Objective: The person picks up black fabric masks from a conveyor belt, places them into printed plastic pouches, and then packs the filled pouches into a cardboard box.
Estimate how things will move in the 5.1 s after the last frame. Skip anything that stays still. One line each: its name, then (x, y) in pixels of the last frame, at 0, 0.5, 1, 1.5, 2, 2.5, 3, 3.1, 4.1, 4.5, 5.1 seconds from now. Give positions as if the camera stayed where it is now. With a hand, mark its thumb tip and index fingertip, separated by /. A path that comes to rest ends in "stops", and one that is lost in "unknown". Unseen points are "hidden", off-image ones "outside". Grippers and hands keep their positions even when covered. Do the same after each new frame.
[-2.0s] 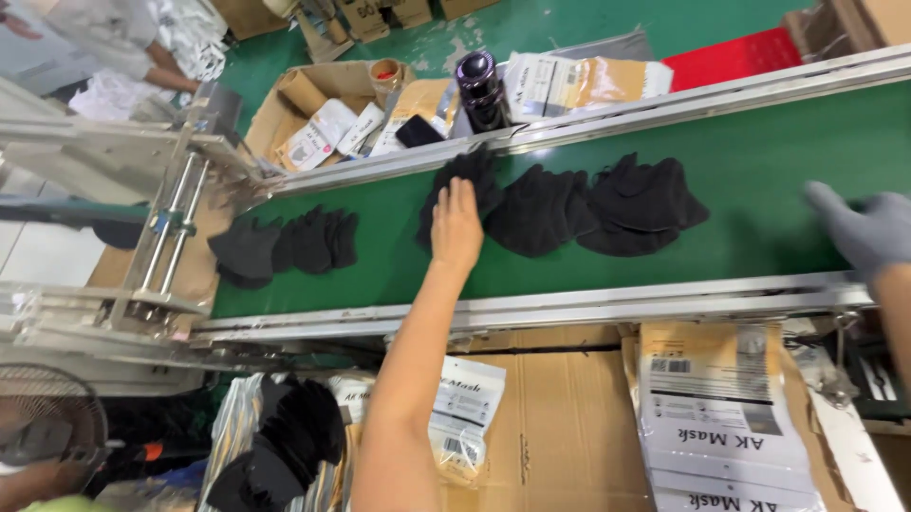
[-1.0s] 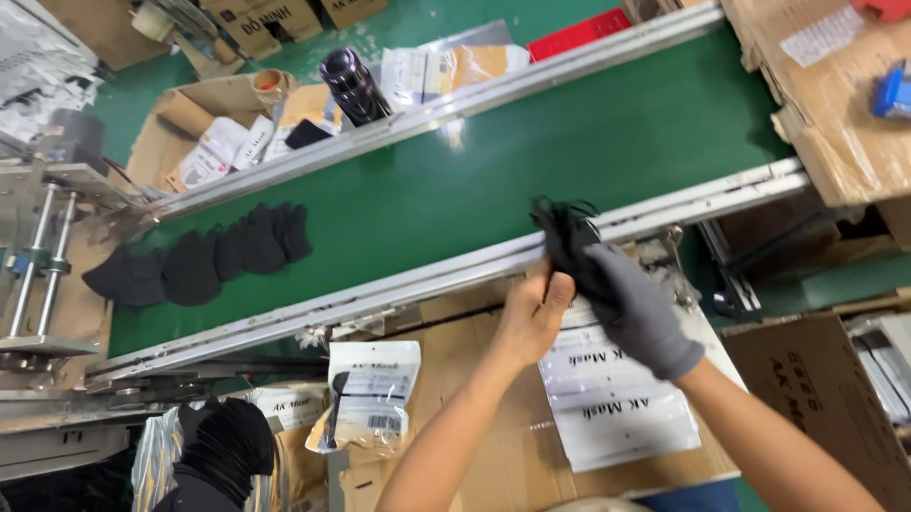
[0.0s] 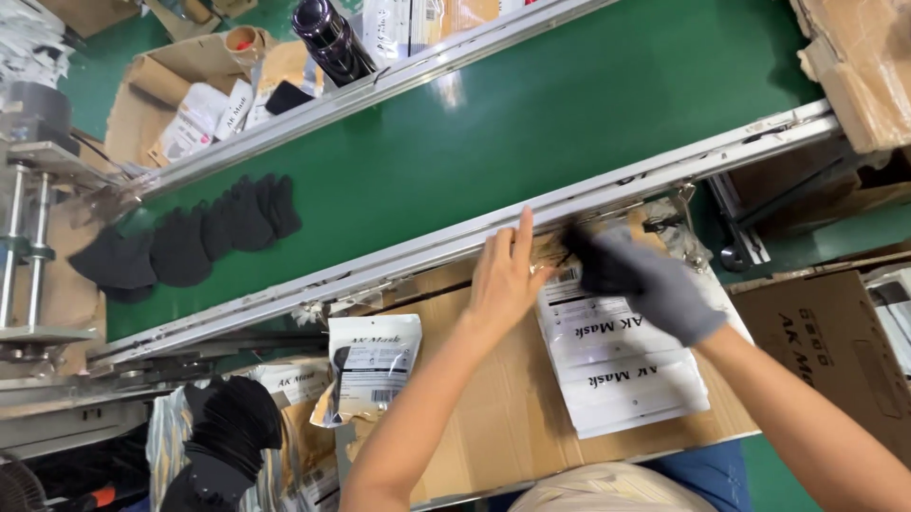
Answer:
stack of black fabric masks: (598, 262) (614, 251) (637, 315) (580, 292) hidden hidden hidden hidden hidden hidden hidden
printed AK Mask plastic pouch: (605, 306) (576, 289) (570, 280) (563, 297) (546, 409) (510, 357) hidden hidden hidden hidden hidden
open AK Mask cardboard box: (840, 348) (840, 348) (840, 348) (840, 348) (840, 348) (840, 348) (840, 348) (861, 328) (849, 370) (874, 378) outside
filled plastic mask pouch: (894, 313) (894, 313) (894, 313) (894, 313) (894, 313) (894, 313) (894, 313) (894, 313) (787, 338) (756, 341) (745, 369)
filled plastic mask pouch: hidden hidden (901, 368) (901, 368) (901, 368) (901, 368) (901, 368) (901, 368) (895, 371) (854, 395) (881, 411)
left hand: (557, 293)/(545, 228) (583, 330)/(600, 310) (601, 302)/(603, 291) (603, 361)/(603, 323) (581, 363)/(586, 364) (462, 313)/(457, 297) (840, 292)/(839, 260) outside (821, 350)/(794, 331) (816, 379)/(799, 341) (789, 408)/(773, 371)
right hand: (617, 295)/(600, 245) (632, 284)/(611, 236) (621, 323)/(614, 309) (586, 327)/(582, 322) (572, 412)/(564, 398) (640, 399)/(643, 392) (904, 355)/(904, 344) outside (864, 329)/(875, 317) (839, 360)/(864, 342) (816, 363)/(833, 344)

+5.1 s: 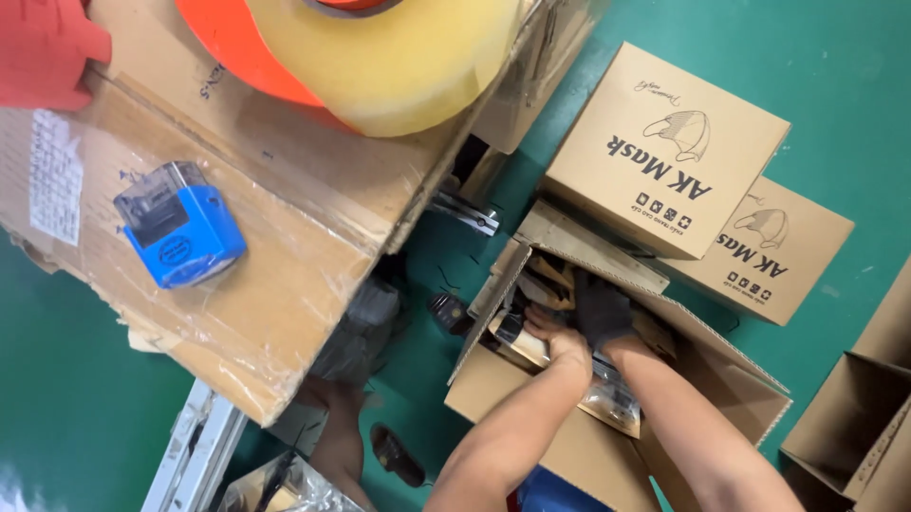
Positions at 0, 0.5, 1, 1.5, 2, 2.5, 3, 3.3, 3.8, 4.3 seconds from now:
filled plastic mask pouch: (530, 334) (524, 333) (565, 336) (558, 317) hidden hidden hidden hidden hidden hidden
filled plastic mask pouch: (609, 395) (609, 395) (609, 395) (625, 375) hidden hidden hidden hidden hidden hidden
left hand: (581, 357)/(553, 317) (593, 366)/(553, 314) (556, 330)/(556, 319) (548, 327)/(555, 307) (593, 468)/(606, 426) outside outside outside outside outside
right hand: (571, 305)/(578, 261) (530, 268)/(532, 240) (621, 307)/(614, 272) (583, 375)/(546, 340) (509, 342)/(519, 313) (354, 417)/(371, 362) unknown

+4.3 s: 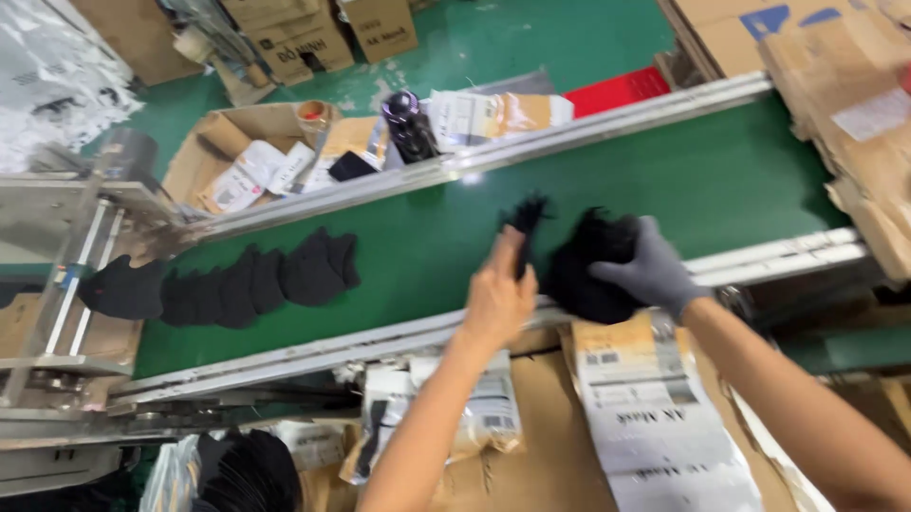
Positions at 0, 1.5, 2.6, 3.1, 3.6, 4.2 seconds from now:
printed AK Mask plastic pouch: (473, 404) (473, 404) (473, 404) (473, 404) (473, 404) (507, 404)
stack of black fabric masks: (581, 263) (671, 369) (735, 413) hidden hidden hidden
printed AK Mask plastic pouch: (648, 398) (648, 398) (629, 396) (638, 430) (613, 493) (440, 424)
left hand: (526, 271)/(512, 231) (646, 474)/(641, 454) (702, 446)/(697, 408) (713, 500)/(704, 461) (627, 480)/(643, 466) (414, 400)/(359, 377)
right hand: (597, 268)/(624, 224) (688, 418)/(663, 366) (720, 434)/(714, 443) unknown

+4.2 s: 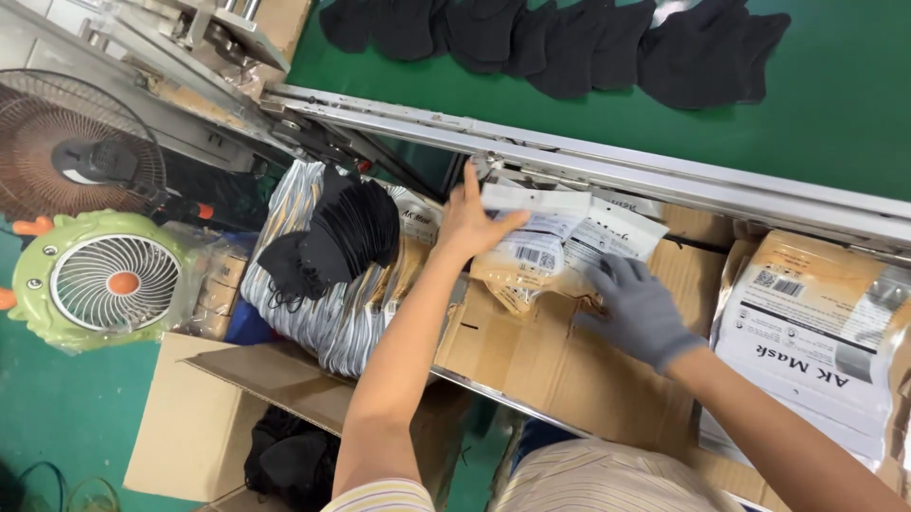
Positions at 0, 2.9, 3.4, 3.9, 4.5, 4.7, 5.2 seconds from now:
printed AK Mask plastic pouch: (609, 249) (638, 259) stops
stack of black fabric masks: (626, 47) (626, 47) (626, 47) (626, 47) (702, 107) (754, 120) (794, 181)
single black fabric mask: (295, 263) (287, 271) (297, 270) (475, 53) (606, 28) hidden hidden
left hand: (517, 205)/(472, 161) (327, 255)/(310, 256) (323, 268)/(297, 259) (472, 83)/(462, 46) (617, 77)/(624, 40) (767, 130)/(789, 66) (825, 178)/(849, 101)

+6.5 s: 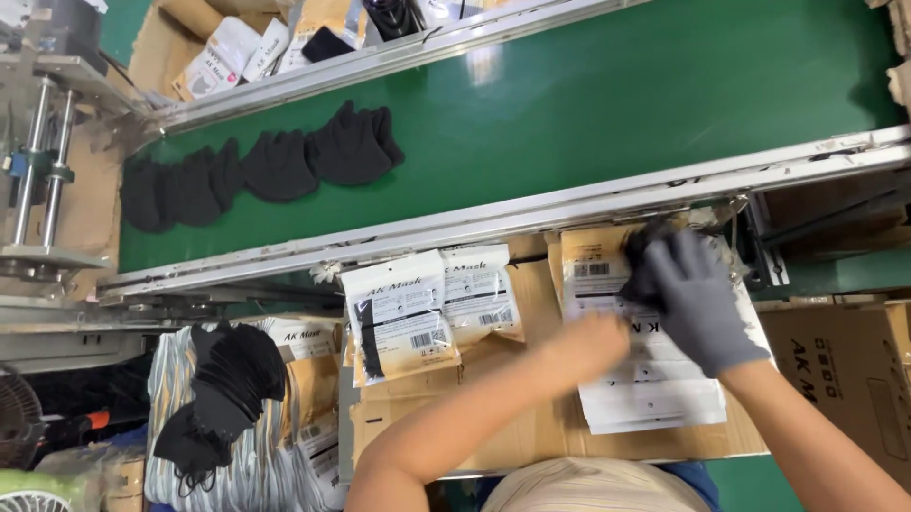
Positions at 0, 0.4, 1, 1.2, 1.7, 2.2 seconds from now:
stack of black fabric masks: (652, 267) (681, 256) (681, 313) (670, 324) (567, 375) hidden
printed AK Mask plastic pouch: (626, 313) (620, 301) (600, 296) (598, 309) (578, 413) (625, 386)
left hand: (597, 343)/(607, 315) (631, 345)/(636, 334) (647, 344)/(651, 309) (664, 361)/(659, 316) (660, 408)/(646, 405) (619, 330)/(617, 328)
right hand: (649, 318)/(648, 249) (688, 295)/(679, 244) (668, 332)/(657, 322) (671, 346)/(661, 328) (619, 446)/(613, 418) (636, 354)/(624, 345)

